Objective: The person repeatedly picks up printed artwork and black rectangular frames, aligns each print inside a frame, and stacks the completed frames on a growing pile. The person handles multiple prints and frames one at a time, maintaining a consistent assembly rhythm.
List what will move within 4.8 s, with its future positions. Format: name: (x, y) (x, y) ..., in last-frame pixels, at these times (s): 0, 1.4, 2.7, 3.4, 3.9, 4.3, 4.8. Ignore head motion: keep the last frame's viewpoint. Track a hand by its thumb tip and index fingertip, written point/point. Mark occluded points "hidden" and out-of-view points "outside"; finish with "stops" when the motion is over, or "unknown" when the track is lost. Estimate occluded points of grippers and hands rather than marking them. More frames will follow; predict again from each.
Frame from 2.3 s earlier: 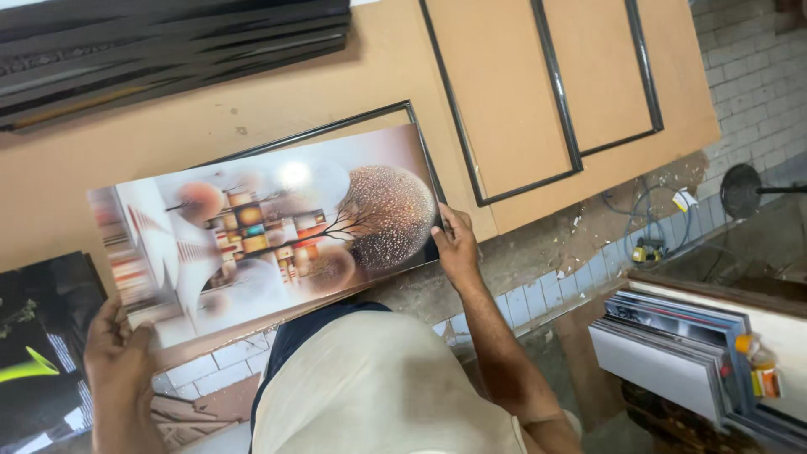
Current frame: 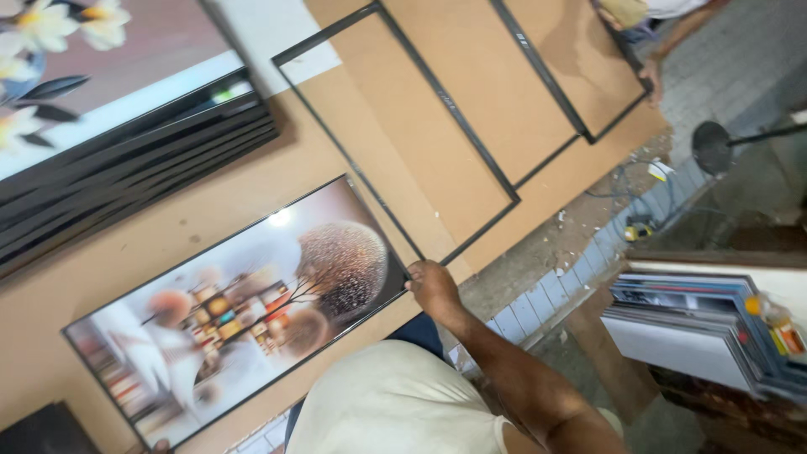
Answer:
tree artwork print: (240, 313) (232, 298) (244, 304) outside outside outside (114, 105)
black rectangular frame: (240, 313) (239, 297) (247, 299) outside outside outside (128, 104)
black rectangular frame: (396, 139) (396, 139) (396, 139) (396, 139) (396, 139) (396, 139) (413, 176)
left hand: (164, 416)/(144, 424) (285, 361)/(235, 318) (155, 428)/(120, 432) outside outside outside (149, 399)/(105, 404)
right hand: (408, 284)/(410, 271) (257, 221)/(257, 208) (390, 283)/(407, 257) (344, 116)/(336, 80) (240, 44)/(229, 21) (253, 38)/(238, 24) (399, 256)/(395, 226)

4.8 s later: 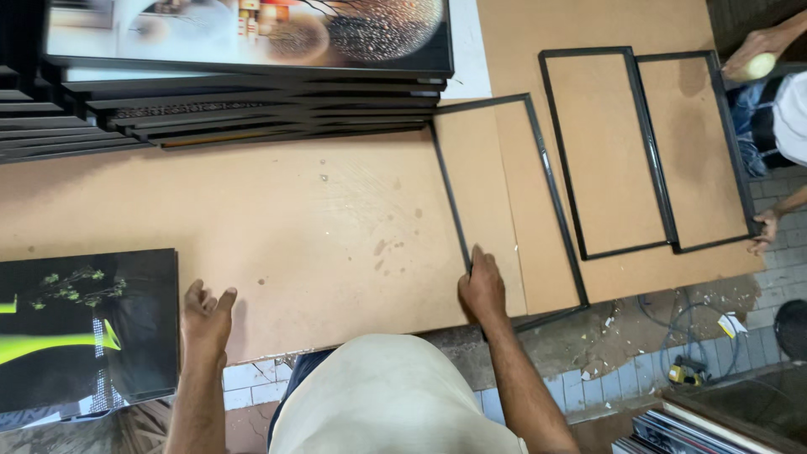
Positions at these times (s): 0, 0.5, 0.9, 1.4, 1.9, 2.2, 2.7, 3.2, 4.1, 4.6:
green vases print: (69, 330) (69, 330) (69, 330) (26, 334) (44, 328) (25, 344) (214, 302) (343, 265) stops
black rectangular frame: (509, 212) (409, 292) (352, 264) (352, 267) (352, 267) (352, 267) (352, 267) (352, 267) (344, 268) (342, 269)
left hand: (234, 290)/(198, 279) (250, 339)/(216, 322) (136, 366)/(96, 354) outside outside outside (51, 374)/(37, 331) (245, 343)/(222, 314) (244, 337)/(177, 326) (249, 359)/(232, 350)
right hand: (469, 273)/(476, 246) (438, 374)/(435, 365) (403, 316)/(400, 307) (169, 398)/(183, 372) (156, 384)/(180, 371) (76, 421)/(100, 376) (361, 345)/(367, 318) (474, 269)/(474, 242) (478, 279)/(486, 258) (481, 286)/(483, 280)

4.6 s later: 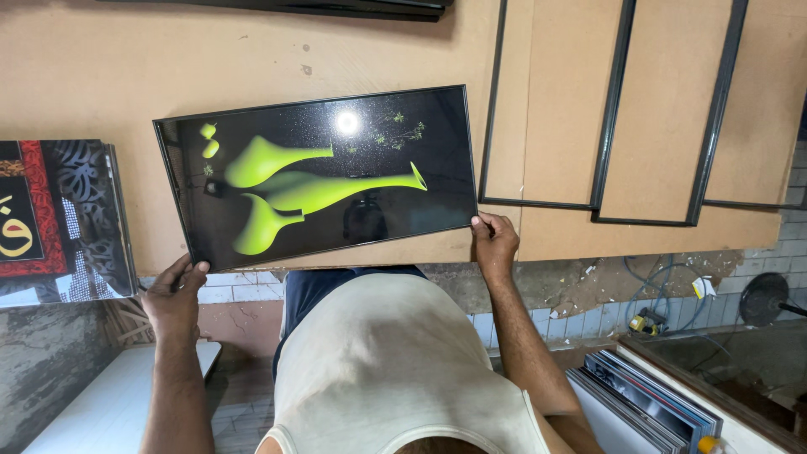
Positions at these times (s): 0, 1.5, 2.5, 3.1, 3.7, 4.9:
green vases print: (322, 178) (293, 170) (300, 171) (300, 170) (290, 140) outside
black rectangular frame: (322, 178) (295, 171) (301, 171) (301, 170) (291, 140) outside
left hand: (210, 263)/(192, 251) (177, 173)/(143, 146) (312, 258)/(298, 209) (198, 229)/(138, 216) (34, 230)/(36, 196) outside
right hand: (475, 218)/(478, 213) (433, 163)/(442, 134) (290, 146)/(305, 76) (399, 208)/(434, 180) (496, 232)/(493, 209) outside

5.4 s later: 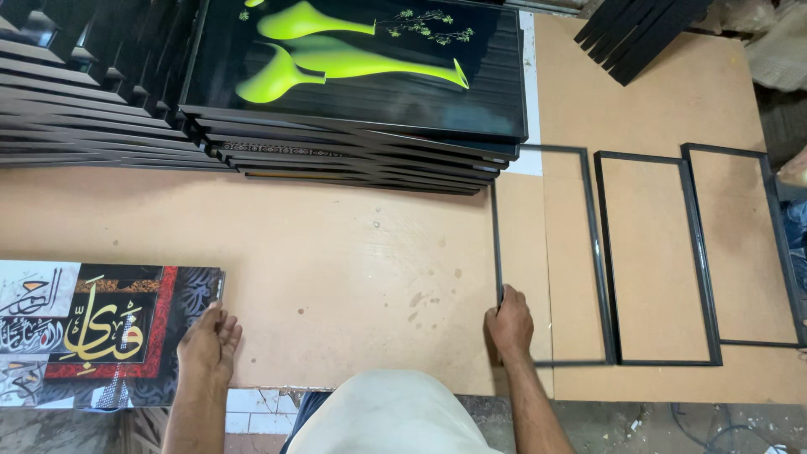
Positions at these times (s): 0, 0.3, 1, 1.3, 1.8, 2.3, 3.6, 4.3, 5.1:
Arabic calligraphy print: (76, 334) (76, 334) (76, 334) (97, 324) (97, 326) (60, 330) (395, 311) (399, 307) (404, 307)
black rectangular frame: (550, 255) (525, 354) (412, 307) stops
left hand: (214, 303)/(220, 304) (204, 357)/(208, 353) (3, 351)/outside outside outside outside (298, 335)/(290, 311) (299, 338)/(289, 308) (288, 361)/(280, 350)
right hand: (495, 308)/(507, 285) (467, 426)/(477, 406) (426, 381)/(437, 364) (226, 400)/(238, 381) (182, 398)/(206, 385) (121, 409)/(146, 375) (517, 350)/(528, 327) (516, 351)/(525, 327) (522, 368)/(526, 362)

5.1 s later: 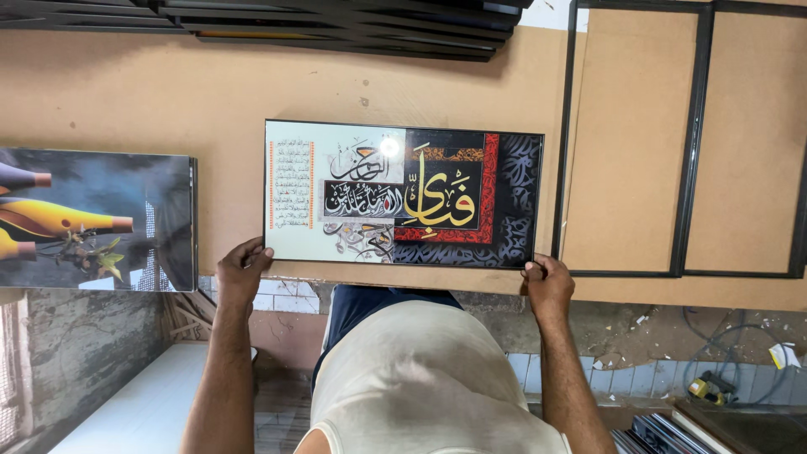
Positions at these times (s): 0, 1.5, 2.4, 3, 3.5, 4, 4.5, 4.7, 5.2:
Arabic calligraphy print: (403, 195) (336, 162) (304, 121) (304, 133) (288, 149) (317, 165) (322, 167) (333, 172) outside
black rectangular frame: (403, 195) (354, 186) (331, 157) (332, 162) (324, 163) (334, 169) (333, 169) (340, 173) outside
left hand: (273, 248)/(265, 237) (261, 130)/(236, 98) (184, 97)/(196, 105) (223, 86)/(217, 88) (264, 111)/(230, 83) (353, 251)/(350, 212) (255, 227)/(206, 208) (245, 233)/(210, 218) (69, 144)/(57, 96)
right hand: (528, 262)/(533, 256) (489, 151)/(494, 143) (519, 123)/(516, 115) (484, 113)/(500, 102) (439, 108)/(442, 93) (340, 150)/(359, 94) (450, 231)/(502, 208) (474, 242)/(501, 232) (569, 234)/(577, 208)

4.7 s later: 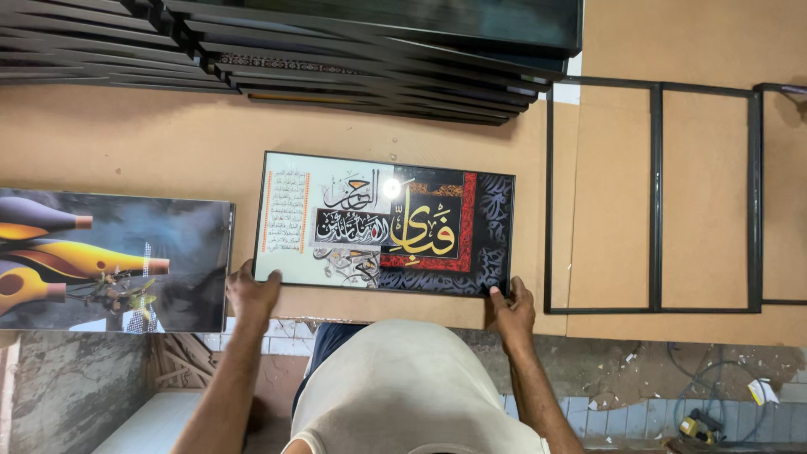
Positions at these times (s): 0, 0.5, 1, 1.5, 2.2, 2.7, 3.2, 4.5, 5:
Arabic calligraphy print: (385, 224) (392, 103) outside outside outside outside hidden hidden hidden
black rectangular frame: (385, 224) (392, 103) outside outside (434, 3) (434, 3) hidden hidden hidden
black rectangular frame: (603, 195) (603, 195) (603, 195) (603, 195) (576, 236) (457, 290) (395, 250) stops
left hand: (279, 277)/(244, 262) (180, 202)/(169, 160) outside (191, 10)/outside (296, 256)/(253, 238) (256, 272)/(208, 247) outside outside outside
right hand: (493, 285)/(515, 276) (592, 280)/(595, 258) (610, 39)/(609, 15) (594, 24)/(585, 8) (521, 296)/(531, 275) (471, 384)/(468, 369) (327, 326)/(332, 321) (210, 320)/(231, 318) (197, 318)/(212, 321)

